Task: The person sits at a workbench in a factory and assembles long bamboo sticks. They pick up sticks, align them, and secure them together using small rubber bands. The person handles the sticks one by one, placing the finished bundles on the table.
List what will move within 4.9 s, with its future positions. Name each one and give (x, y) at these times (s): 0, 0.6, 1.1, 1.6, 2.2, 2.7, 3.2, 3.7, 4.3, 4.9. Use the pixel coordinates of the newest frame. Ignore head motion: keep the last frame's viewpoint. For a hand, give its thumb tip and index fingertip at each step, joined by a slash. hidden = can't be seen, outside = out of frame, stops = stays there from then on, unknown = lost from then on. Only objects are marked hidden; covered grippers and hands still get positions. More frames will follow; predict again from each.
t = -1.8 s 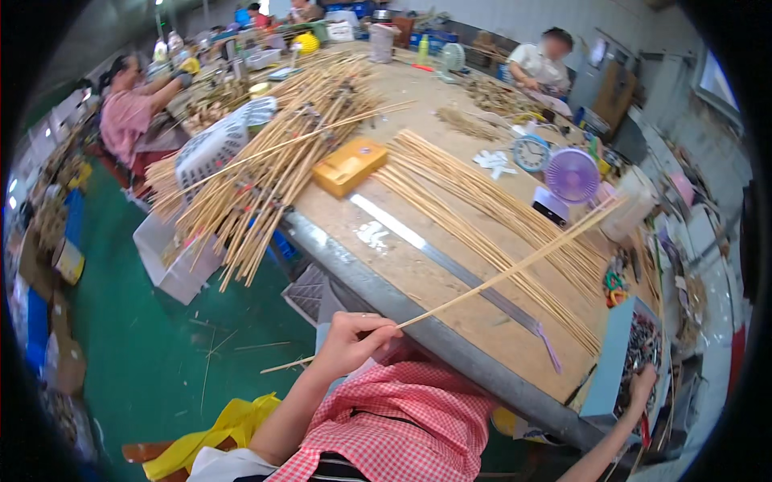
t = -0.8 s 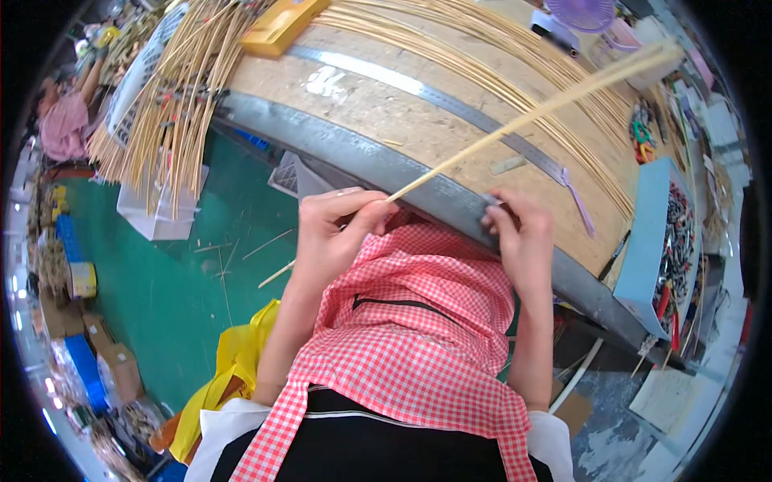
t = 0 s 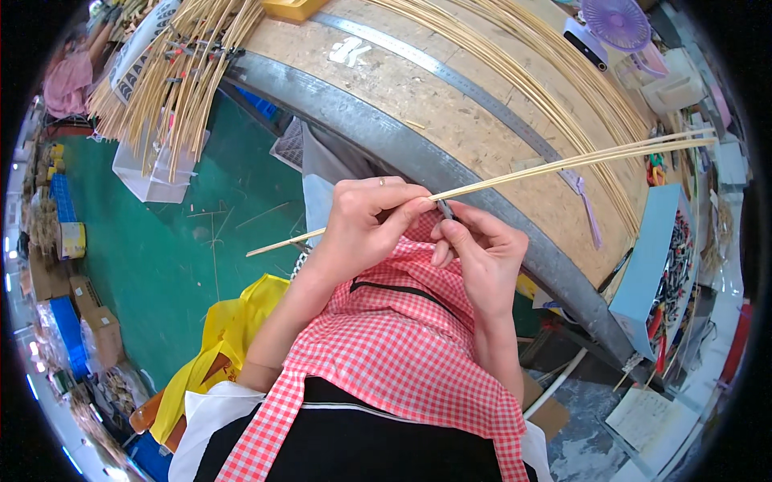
bundle of thin bamboo sticks: (449, 195) (450, 214) (435, 222) (430, 218) (447, 234) (437, 219) (428, 204) (417, 196) (421, 192) (425, 198)
metal clip with dark grips: (445, 211) (449, 237) hidden hidden hidden hidden hidden hidden hidden hidden
metal clip with dark grips: hidden hidden hidden hidden hidden hidden hidden hidden (667, 273) (685, 292)
left hand: (422, 201)/(425, 195) (417, 203)/(425, 205) (425, 225)/(433, 204) (419, 225)/(422, 214) (426, 241)/(431, 244) (422, 235)/(412, 235) (410, 219)/(404, 221) (401, 213)/(399, 220) (407, 213)/(398, 219) (408, 214)/(405, 219)
right hand: (447, 223)/(444, 204) (504, 209)/(493, 194) (403, 227)/(395, 221) (486, 213)/(480, 205) (465, 231)/(461, 223) (664, 257)/(664, 245) (645, 284)/(647, 283) (646, 289)/(649, 285) (668, 272)/(668, 277) (684, 293)/(681, 292)

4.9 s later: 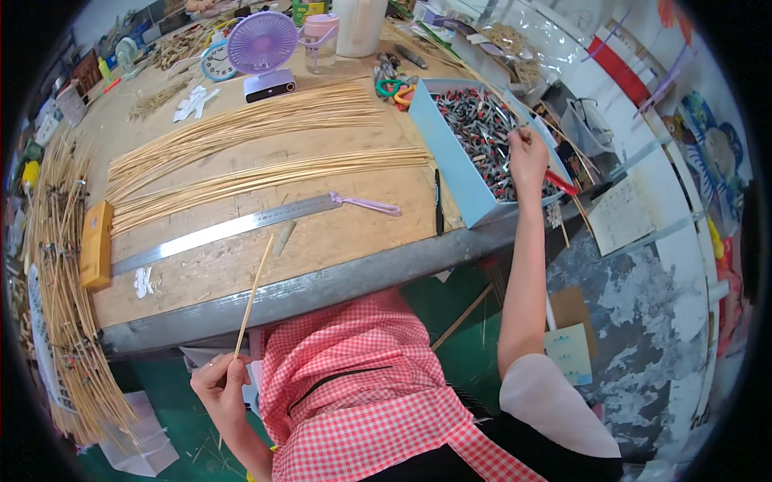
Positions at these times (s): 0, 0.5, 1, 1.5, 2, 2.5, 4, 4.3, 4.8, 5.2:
bundle of thin bamboo sticks: (240, 340) (235, 353) (240, 355) (246, 360) (304, 299) (204, 351) hidden hidden hidden hidden
bundle of thin bamboo sticks: hidden hidden hidden hidden hidden hidden (225, 141) (224, 123) (220, 164) (231, 241)
metal clip with dark grips: hidden hidden hidden hidden (321, 301) (212, 362) hidden hidden hidden hidden
metal clip with dark grips: (516, 130) (341, 256) (265, 337) (270, 342) (420, 218) hidden hidden hidden hidden hidden
left hand: (240, 360)/(245, 362) (238, 354)/(240, 350) (246, 351)/(245, 345) (257, 354)/(257, 348) (188, 365)/(185, 351) (176, 378)/(175, 372) (218, 351)/(210, 335) (237, 350)/(228, 334) (233, 350)/(225, 333) (221, 345)/(216, 327)
right hand: (515, 132)/(515, 134) (349, 254)/(335, 254) (273, 341)/(260, 335) (280, 335)/(264, 321) (430, 185)/(423, 188) (517, 164)/(508, 160) (326, 155)/(325, 145) (319, 127)/(319, 120) (341, 153)/(346, 153) (338, 254)/(339, 252)

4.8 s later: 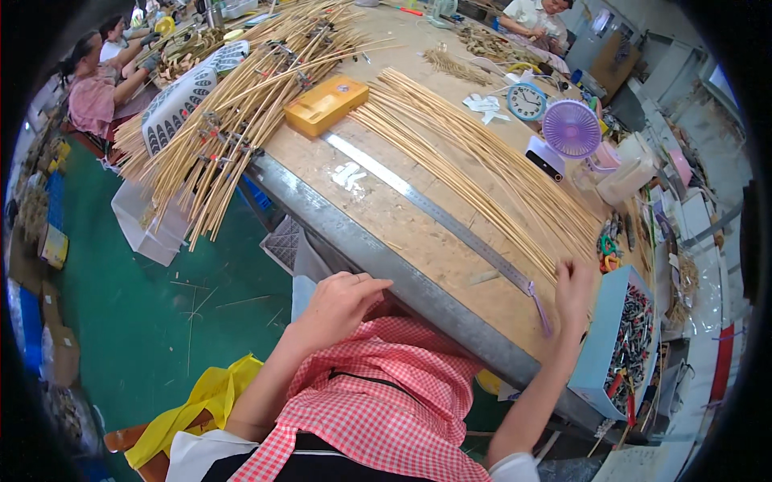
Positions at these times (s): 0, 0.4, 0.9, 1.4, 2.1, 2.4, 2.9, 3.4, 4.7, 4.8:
bundle of thin bamboo sticks: (495, 181) (466, 241) (315, 207) (289, 233) (278, 230) (276, 228) (281, 253) (292, 256) (307, 234) (308, 235)
left hand: (378, 300)/(389, 284) (381, 290)/(394, 276) (284, 231)/(302, 213) (262, 225)/(275, 217) (265, 226)/(278, 215) (261, 225)/(276, 214) (256, 232)/(269, 226) (274, 237)/(286, 234) (316, 249)/(329, 248) (314, 249)/(327, 247)
right hand: (563, 264)/(563, 266) (509, 323)/(509, 323) (441, 342)/(443, 345) (453, 326)/(450, 319) (442, 332)/(435, 322) (439, 332)/(433, 322) (470, 312)/(470, 300) (527, 249)/(527, 246) (395, 333)/(397, 322) (393, 335)/(394, 325)

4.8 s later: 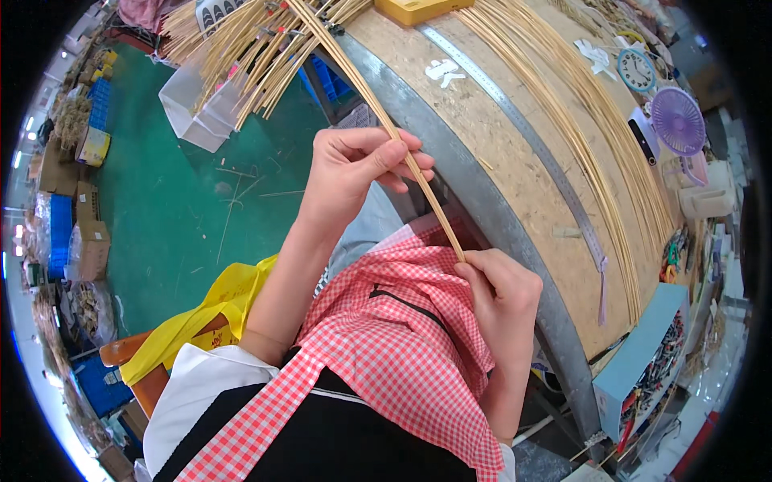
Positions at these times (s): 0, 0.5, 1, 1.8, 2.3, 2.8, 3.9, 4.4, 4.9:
bundle of thin bamboo sticks: (388, 125) (617, 178) (635, 156) (551, 118) (518, 119) (567, 119) (593, 203) (597, 208) (618, 248)
metal clip with red grips: hidden hidden hidden hidden hidden hidden (494, 239) (494, 243) (490, 274)
left hand: (400, 140)/(414, 143) (567, 206)/(574, 180) (572, 181)/(579, 168) (449, 173)/(460, 169) (438, 176)/(448, 185) (452, 189)/(463, 197) (476, 235)/(482, 241) (470, 238)/(475, 243) (471, 253)/(481, 254)
right hand: (464, 270)/(469, 258) (667, 135)/(661, 114) (633, 157)/(631, 147) (651, 253)/(649, 241) (641, 353)/(645, 357) (638, 290)/(632, 284) (495, 248)/(495, 234) (495, 251)/(494, 238) (568, 248)/(566, 235)

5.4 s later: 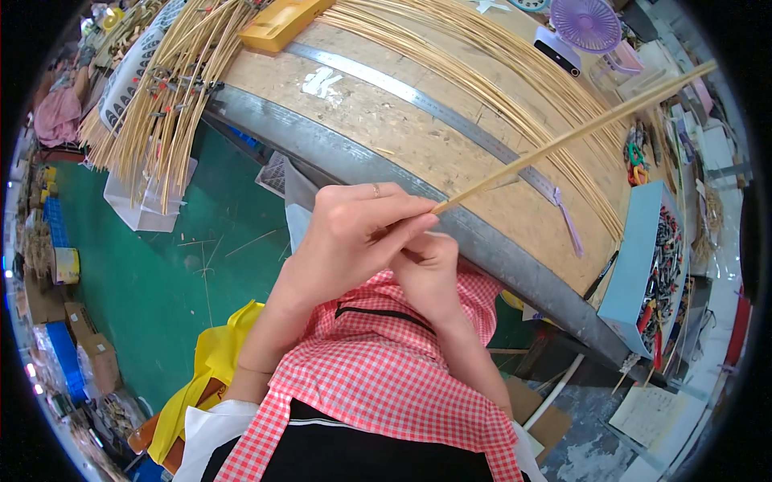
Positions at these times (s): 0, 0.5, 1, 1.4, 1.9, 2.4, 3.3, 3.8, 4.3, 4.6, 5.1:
bundle of thin bamboo sticks: (513, 167) (466, 226) (488, 221) (366, 118) (363, 117) (352, 128) (389, 167) (406, 195) (407, 209) (409, 217) (421, 241)
metal clip with red grips: hidden hidden hidden hidden hidden (646, 259) (503, 222) (489, 227) (403, 232) (409, 230) (421, 260)
left hand: (423, 222)/(430, 205) (401, 251)/(407, 237) (396, 248)/(395, 258) (308, 202)/(308, 218) (306, 201)/(307, 214) (305, 201)/(308, 212) (335, 210)/(340, 216) (365, 219)/(368, 222) (379, 226)/(383, 224) (384, 229)/(386, 226) (374, 226)/(386, 228)
right hand: (386, 240)/(378, 236) (505, 209)/(493, 206) (431, 246)/(426, 235) (665, 247)/(663, 239) (637, 259)/(640, 262) (641, 259)/(644, 257) (522, 236)/(525, 226) (484, 241)/(489, 220) (412, 245)/(403, 230) (413, 245)/(404, 229) (480, 228)/(468, 219)

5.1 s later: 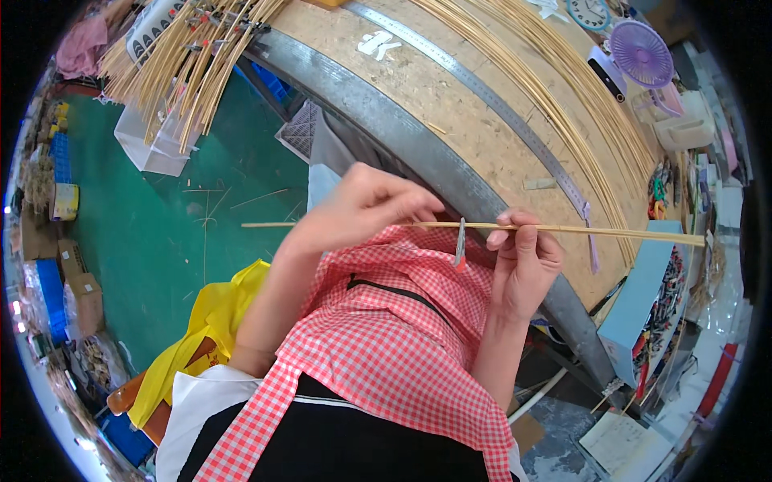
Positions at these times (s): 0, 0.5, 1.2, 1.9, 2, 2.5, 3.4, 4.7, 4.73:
bundle of thin bamboo sticks: (464, 225) (457, 229) (450, 229) (439, 220) (430, 206) (423, 202) (404, 204) (464, 222) (480, 221)
metal clip with red grips: hidden hidden (270, 254) hidden hidden hidden (244, 221) (287, 204) (291, 193)
metal clip with red grips: (461, 245) hidden hidden hidden hidden hidden hidden (464, 242) (482, 243)
small metal clip: hidden hidden hidden hidden hidden (660, 303) (481, 233) (602, 281) (609, 289)
left hand: (420, 200)/(429, 205) (439, 234)/(455, 214) (427, 235)/(435, 225) (430, 235)/(414, 232) (423, 221)/(408, 220) (411, 208)/(415, 210) (430, 207)/(433, 200) (303, 124)/(313, 116) (285, 116)/(295, 108)
right hand: (525, 225)/(514, 213) (413, 233)/(412, 220) (515, 221)/(507, 216) (648, 284)/(647, 271) (677, 296)/(676, 287) (657, 301)/(661, 303) (490, 246)/(484, 224) (623, 274)/(619, 262) (631, 284)/(629, 271)

